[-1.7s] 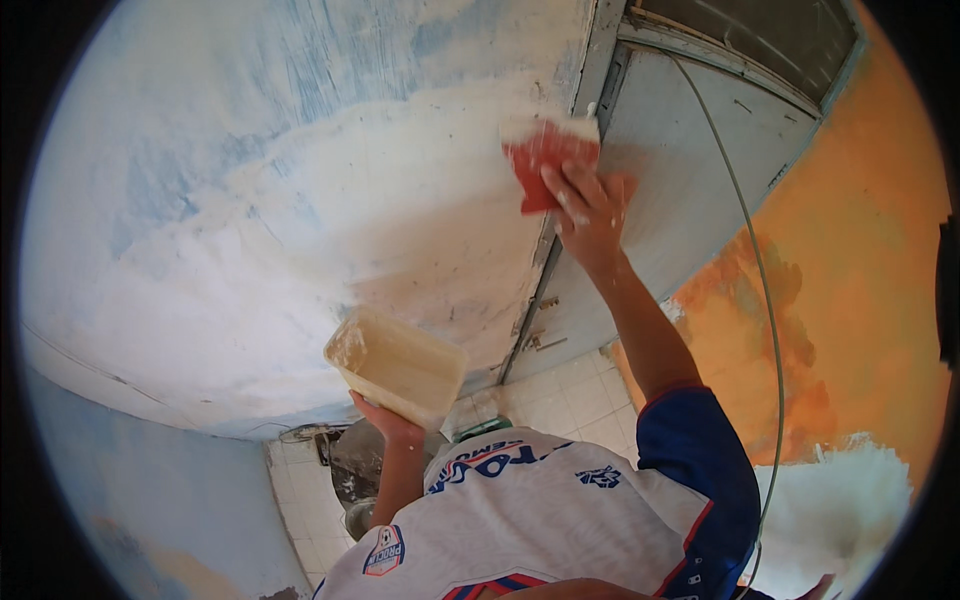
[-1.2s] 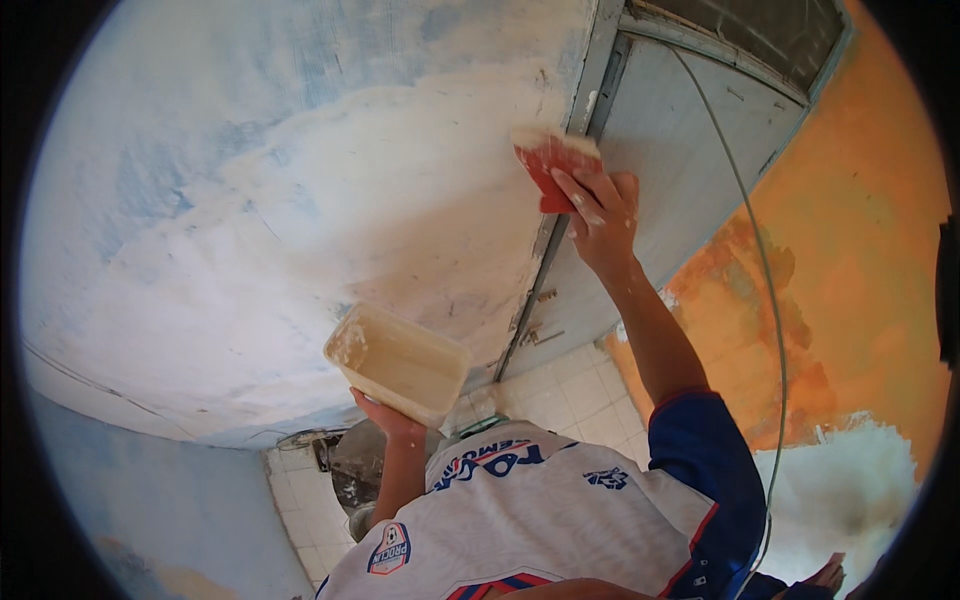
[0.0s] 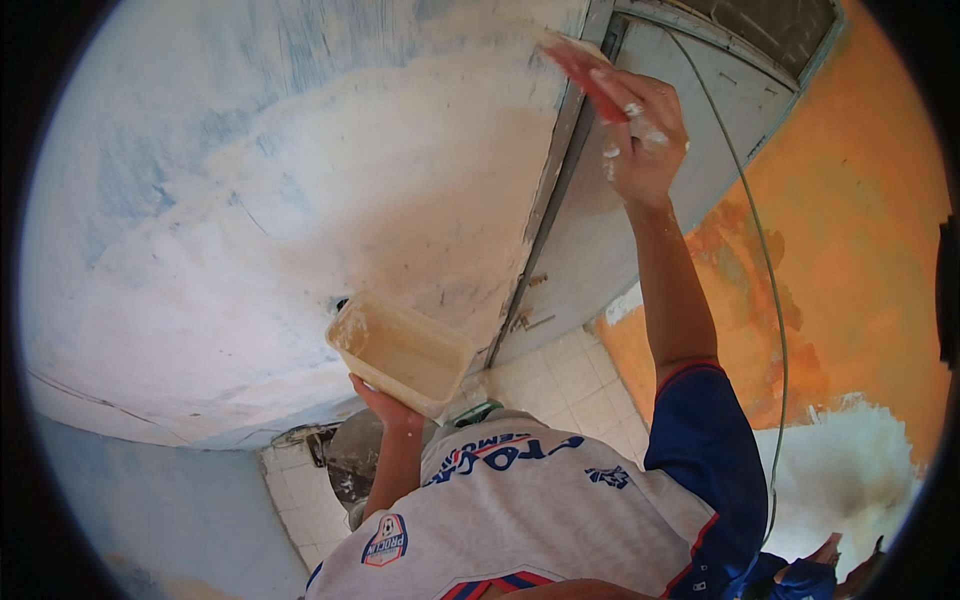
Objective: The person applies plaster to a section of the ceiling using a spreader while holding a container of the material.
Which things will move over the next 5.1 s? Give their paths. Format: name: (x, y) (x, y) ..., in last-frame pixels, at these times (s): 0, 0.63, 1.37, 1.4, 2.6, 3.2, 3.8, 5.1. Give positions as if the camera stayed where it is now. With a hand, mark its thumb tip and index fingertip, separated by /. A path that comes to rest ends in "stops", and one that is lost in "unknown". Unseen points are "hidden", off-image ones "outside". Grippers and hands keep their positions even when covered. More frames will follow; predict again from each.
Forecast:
red plaster spreader: (588, 78) (568, 80) (560, 160) (555, 167) (418, 371) (423, 364) (464, 303) (494, 283)
rectangular plastic plaster tub: (401, 354) (397, 350) (400, 350) (401, 351) (416, 362) (416, 363) (423, 350) (436, 307)
left hand: (354, 373)/(376, 341) (352, 373)/(373, 339) (351, 374)/(370, 339) (352, 374)/(371, 339) (359, 380)/(381, 342) (360, 389)/(379, 350) (359, 374)/(382, 331) (377, 335)/(402, 292)
right hand: (613, 115)/(592, 76) (588, 120)/(564, 86) (563, 187)/(567, 163) (561, 193)/(564, 174) (442, 376)/(419, 363) (444, 370)/(423, 357) (491, 305)/(482, 276) (511, 280)/(503, 255)

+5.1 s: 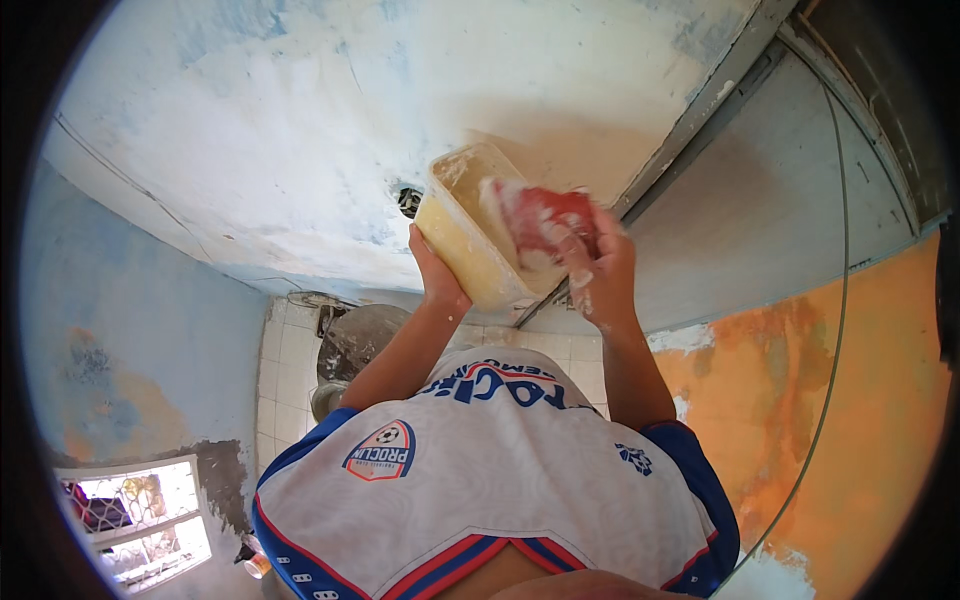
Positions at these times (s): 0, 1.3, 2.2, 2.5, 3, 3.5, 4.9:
red plaster spreader: (543, 222) (524, 202) (532, 212) (549, 194) (599, 118) outside (719, 2)
rectangular plastic plaster tub: (483, 228) (476, 236) (486, 240) (481, 240) (478, 242) hidden (472, 253)
right hand: (560, 228)/(567, 201) (542, 205)/(544, 177) (547, 225)/(549, 197) (573, 202)/(576, 171) (633, 136)/(639, 104) (762, 16)/outside (720, 69)/(708, 1)

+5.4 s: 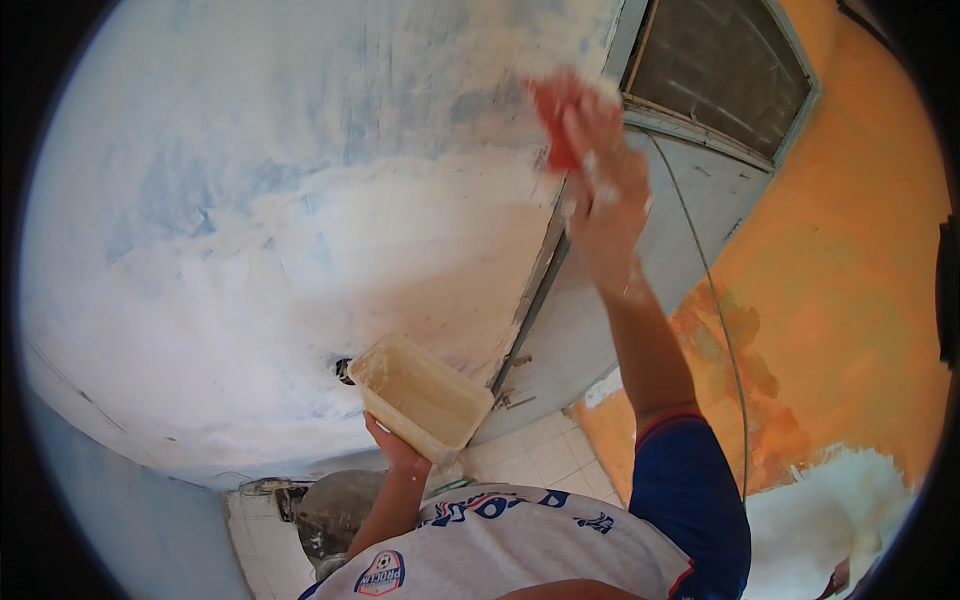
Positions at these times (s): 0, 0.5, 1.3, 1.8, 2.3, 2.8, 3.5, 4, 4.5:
red plaster spreader: (564, 117) (582, 75) (525, 246) (532, 209) (666, 59) (623, 172) outside (565, 76) (574, 159)
right hand: (578, 167)/(557, 119) (590, 138)/(574, 86) (544, 267)/(528, 237) (550, 229)/(551, 188) (665, 83)/(662, 65) (623, 192)/(628, 168) (574, 33)/outside (579, 117)/(568, 74) (586, 180)/(576, 152)

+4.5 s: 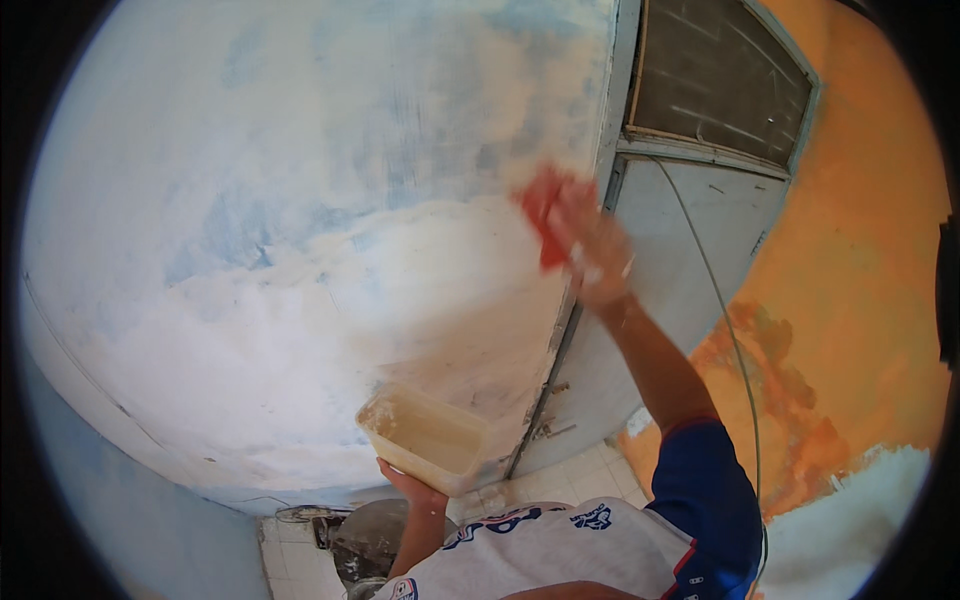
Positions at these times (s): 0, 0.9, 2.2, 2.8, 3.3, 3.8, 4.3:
red plaster spreader: (552, 210) (533, 102) (503, 304) (546, 211) (598, 203) (516, 305) (495, 336)
right hand: (569, 229)/(550, 204) (551, 156)/(526, 112) (527, 323)/(504, 296) (566, 222)/(558, 215) (608, 230)/(606, 208) (537, 317)/(514, 306) (523, 342)/(495, 337)

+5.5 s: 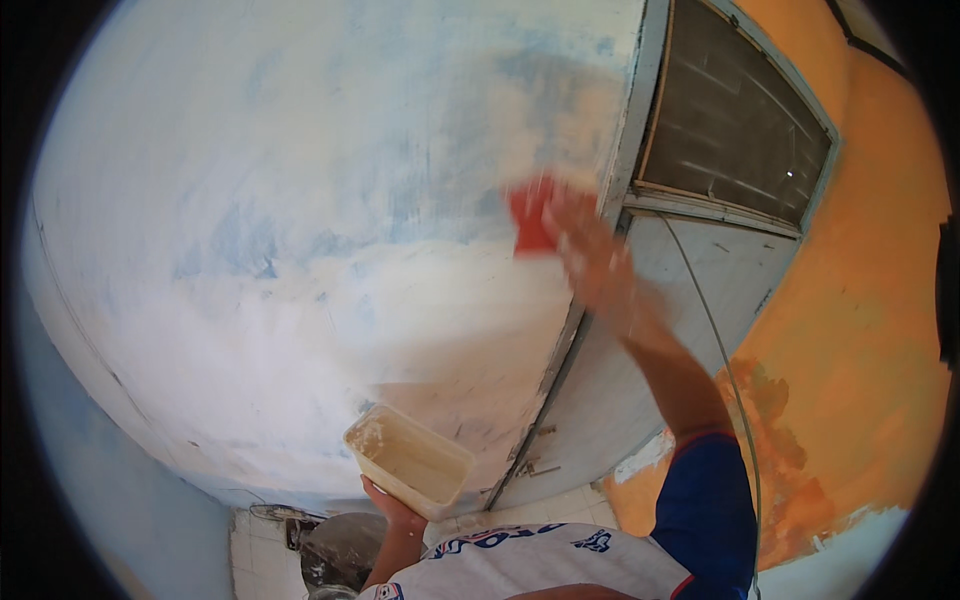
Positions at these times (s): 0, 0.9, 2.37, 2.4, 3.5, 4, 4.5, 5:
red plaster spreader: (543, 213) (531, 244) (442, 143) (435, 184) (395, 479) (397, 483) (401, 492) (391, 472)
rectangular plastic plaster tub: (410, 460) (391, 453) (391, 457) (390, 456) (403, 480) (408, 486) (402, 486) (393, 480)
left hand: (365, 474)/(389, 446) (346, 464)/(371, 436) (343, 474)/(369, 445) (345, 471)/(371, 442) (358, 474)/(385, 449) (352, 475)/(380, 450) (333, 480)/(359, 449) (323, 484)/(344, 453)
right hand: (572, 229)/(552, 202) (543, 267)/(534, 230) (470, 177)/(442, 144) (469, 211)/(444, 183) (420, 481)/(409, 464) (423, 486)/(412, 469) (417, 491)/(409, 472) (408, 467)/(400, 451)

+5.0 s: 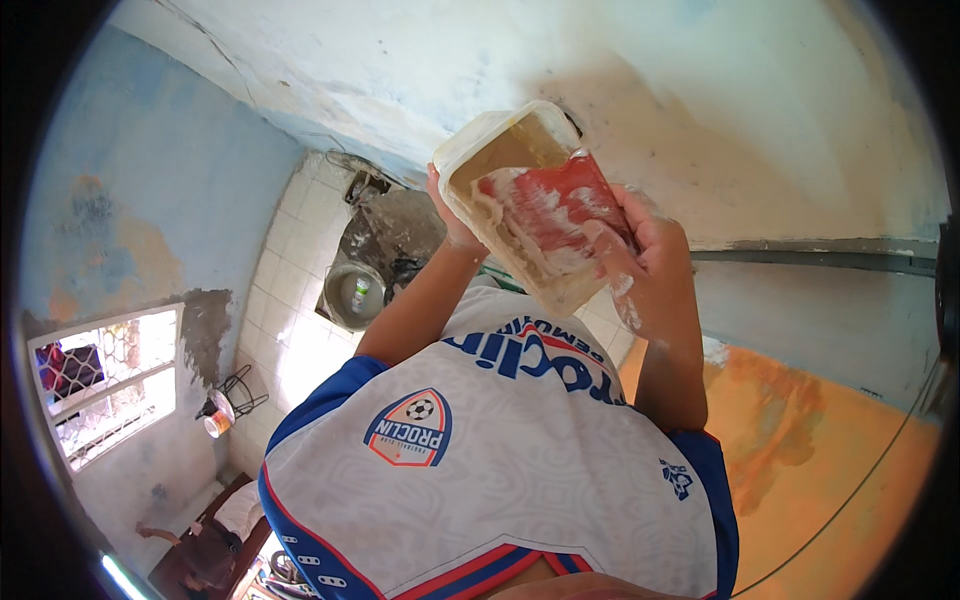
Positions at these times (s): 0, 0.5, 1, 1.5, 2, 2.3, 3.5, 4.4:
red plaster spreader: (555, 213) (520, 214) (536, 223) (643, 195) (857, 162) hidden hidden hidden
rectangular plastic plaster tub: (525, 204) (511, 207) (515, 210) (545, 188) (561, 196) (558, 181) (556, 174) (545, 171)
left hand: (430, 165)/(483, 138) (435, 163)/(492, 143) (420, 165)/(478, 140) (450, 150)/(515, 127) (468, 168)/(533, 140) (468, 169)/(527, 142) (468, 167)/(519, 141) (459, 171)/(509, 141)
right hand: (588, 226)/(587, 192) (551, 235)/(546, 192) (572, 238)/(569, 192) (687, 213)/(682, 168) (893, 217)/(892, 154) unknown

